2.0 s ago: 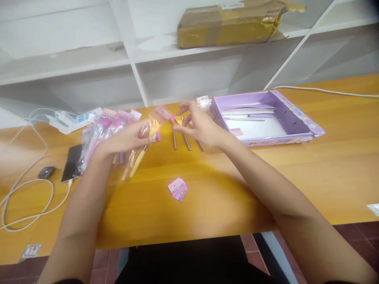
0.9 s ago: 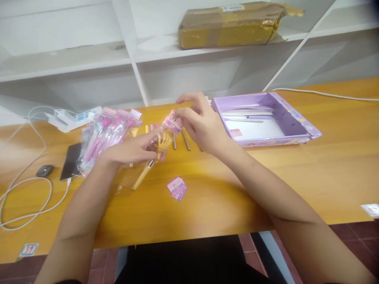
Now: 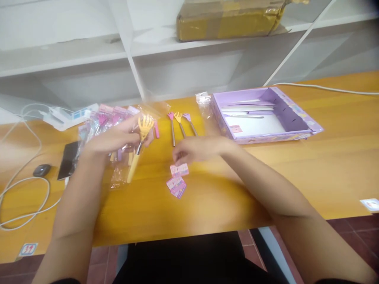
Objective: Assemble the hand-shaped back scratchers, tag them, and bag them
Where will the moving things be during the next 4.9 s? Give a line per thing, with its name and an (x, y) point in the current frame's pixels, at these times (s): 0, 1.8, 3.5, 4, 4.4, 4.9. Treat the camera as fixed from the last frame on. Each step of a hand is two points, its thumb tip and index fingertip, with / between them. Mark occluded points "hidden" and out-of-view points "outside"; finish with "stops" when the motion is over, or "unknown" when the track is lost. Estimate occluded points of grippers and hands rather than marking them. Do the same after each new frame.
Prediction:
yellow hand-shaped back scratcher: (142, 140) (181, 136) (222, 75) (185, 125) (186, 127) (187, 129)
yellow hand-shaped back scratcher: (132, 133) (132, 133) (132, 133) (132, 133) (132, 133) (130, 143)
yellow handle sleeve: (133, 168) (158, 146) (135, 123) (142, 132) (140, 132) (144, 131)
pink paper tag: (179, 169) (174, 179) stops
clear plastic bag: (131, 146) (212, 122) (208, 113) stops
left hand: (139, 144)/(155, 129) (156, 155)/(145, 160) (135, 127)/(137, 120) (133, 123)/(134, 122) (138, 131)/(127, 129) (136, 137)/(129, 140)
right hand: (179, 164)/(182, 165) (216, 107)/(214, 99) (201, 97)/(216, 100) (187, 127)/(187, 124) (186, 124)/(188, 124) (185, 124)/(187, 127)

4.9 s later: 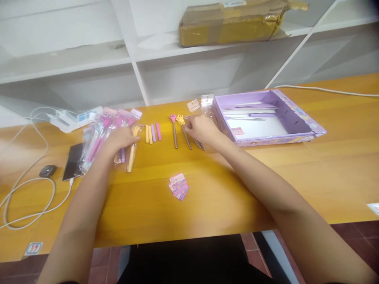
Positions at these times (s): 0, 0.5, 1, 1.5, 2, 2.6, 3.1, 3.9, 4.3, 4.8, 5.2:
yellow hand-shaped back scratcher: (134, 145) (147, 151) (146, 152) (130, 142) (156, 155) (157, 149) (162, 134) (189, 114) (193, 115) (190, 125) (189, 130)
yellow handle sleeve: (131, 160) (128, 177) (127, 171) (115, 162) (142, 174) (149, 165) (149, 155) (167, 128) (164, 127) (136, 126) (144, 135)
purple paper tag: hidden (168, 118) (171, 121) (186, 151) (169, 180) stops
clear plastic bag: (132, 150) (138, 162) (137, 162) (124, 153) (152, 159) (208, 68) hidden hidden hidden (208, 119) (208, 119)
left hand: (138, 139)/(132, 142) (165, 148)/(169, 140) (164, 152)/(174, 130) (149, 144)/(151, 144) (169, 161)/(164, 169) (165, 156)/(165, 159) (163, 141)/(168, 142) (167, 135)/(164, 142) (163, 130)/(156, 138) (135, 130)/(133, 126) (135, 130)/(136, 125)
right hand: (187, 126)/(189, 130) (169, 127)/(171, 106) (183, 114)/(173, 115) (179, 143)/(185, 146) (168, 121)/(167, 136) (200, 87)/(196, 91) unknown

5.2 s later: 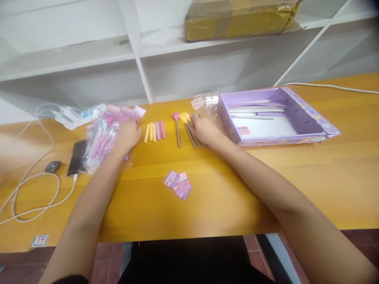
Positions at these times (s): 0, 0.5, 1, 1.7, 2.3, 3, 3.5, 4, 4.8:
pink hand-shaped back scratcher: hidden hidden (153, 129) (156, 142) (140, 130) (157, 153) (194, 124) (188, 135) (181, 119)
pink handle sleeve: hidden hidden hidden (135, 165) (122, 160) (145, 175) (176, 144) (168, 144) (164, 132)
pale purple paper tag: (139, 111) (139, 111) (178, 107) (188, 116) (196, 129) (176, 181) stops
clear plastic bag: hidden hidden (153, 129) (158, 142) (145, 123) (160, 147) (246, 58) (233, 80) (217, 122)
left hand: (138, 127)/(138, 123) (132, 128)/(130, 121) (153, 130)/(152, 129) (168, 148)/(176, 112) (153, 139)/(154, 106) (171, 166)/(172, 163) (175, 158)/(167, 162) (163, 154)/(161, 158) (162, 139)/(154, 147)
right hand: (191, 124)/(193, 122) (191, 121)/(192, 124) (175, 117)/(180, 108) (193, 105)/(192, 105) (192, 123)/(196, 128) (174, 133)/(184, 143) (266, 34)/(263, 59) (231, 65)/(232, 68) (209, 104)/(208, 108)

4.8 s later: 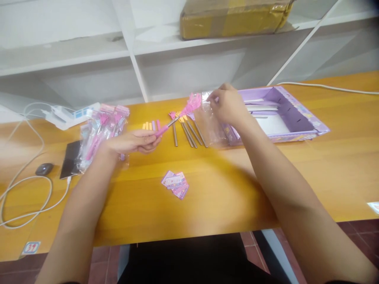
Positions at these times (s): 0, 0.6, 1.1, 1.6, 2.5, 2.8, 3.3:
pink hand-shaped back scratcher: (178, 118) (191, 112) (319, 34) (194, 122) (193, 125) hidden hidden
pink hand-shaped back scratcher: hidden hidden hidden hidden hidden (129, 132) (148, 145)
pink handle sleeve: (161, 131) (170, 125) (123, 116) (139, 129) (135, 132) stops
pink paper tag: hidden hidden hidden hidden hidden (142, 100) (173, 119)
clear plastic bag: hidden hidden hidden hidden hidden (127, 133) (146, 146)
left hand: (159, 138)/(151, 147) (164, 129)/(162, 135) (129, 119)/(126, 127) (137, 129)/(133, 127) (124, 123)/(115, 118) (135, 125)/(136, 119) (150, 148)/(164, 136)
right hand: (205, 103)/(205, 107) (171, 111)/(195, 124) (291, 24)/(311, 50) (191, 119)/(191, 121) (191, 116)/(194, 120) (184, 112)/(184, 102) (180, 115)/(177, 99)

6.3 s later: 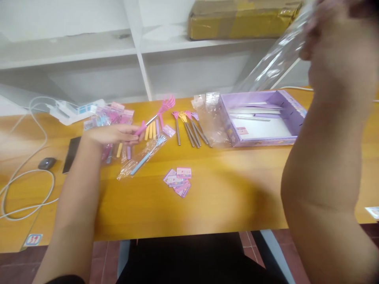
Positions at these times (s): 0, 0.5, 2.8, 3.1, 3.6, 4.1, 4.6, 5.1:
pink hand-shaped back scratcher: (158, 115) (178, 133) (285, 57) (197, 123) hidden hidden hidden hidden
blue hand-shaped back scratcher: (150, 153) (150, 153) (150, 153) (150, 153) (148, 148) (157, 142) (160, 153) (147, 154)
pink handle sleeve: (141, 130) (161, 142) (161, 118) stops
purple paper tag: (169, 131) (169, 131) (169, 131) (169, 131) (156, 125) (165, 115) (175, 123) (186, 112)
clear plastic bag: (278, 59) (213, 120) (216, 119) stops
clear plastic bag: (145, 155) (145, 155) (145, 155) (145, 155) (143, 152) (151, 147) (155, 157) (144, 154)
left hand: (143, 138)/(139, 144) (163, 146)/(164, 149) (155, 125)/(159, 115) (153, 130)/(151, 126) (153, 141)/(144, 129) (159, 142)/(156, 134) (162, 154)/(167, 144) (152, 157)/(156, 154)
right hand: (288, 23)/(278, 23) (211, 94)/(207, 93) (255, 76)/(282, 85) (195, 121)/(197, 124) (184, 130)/(184, 133) (175, 126)/(173, 120) (185, 115)/(175, 107) (187, 109)/(190, 115)

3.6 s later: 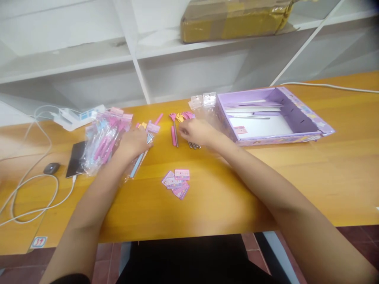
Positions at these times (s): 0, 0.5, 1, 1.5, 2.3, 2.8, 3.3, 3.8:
blue hand-shaped back scratcher: (144, 151) (148, 146) (149, 157) (139, 158) (150, 157) (149, 155) (168, 147) (171, 148)
purple paper tag: (153, 128) (160, 118) (169, 126) (180, 115) (176, 181) stops
clear plastic bag: (139, 155) (144, 151) (140, 162) (136, 158) (148, 154) (148, 150) (251, 61) (251, 99)
left hand: (152, 144)/(144, 131) (157, 144)/(154, 136) (159, 156)/(165, 146) (149, 160)/(154, 156) (163, 165)/(154, 173) (164, 161)/(149, 167) (161, 166)/(156, 168) (162, 160)/(159, 166)
right hand: (181, 131)/(183, 134) (172, 128)/(170, 122) (180, 118)/(170, 110) (182, 111)/(185, 117) (173, 130)/(162, 128) (168, 140)/(166, 142) (270, 33)/(242, 65) (210, 79)/(209, 74)

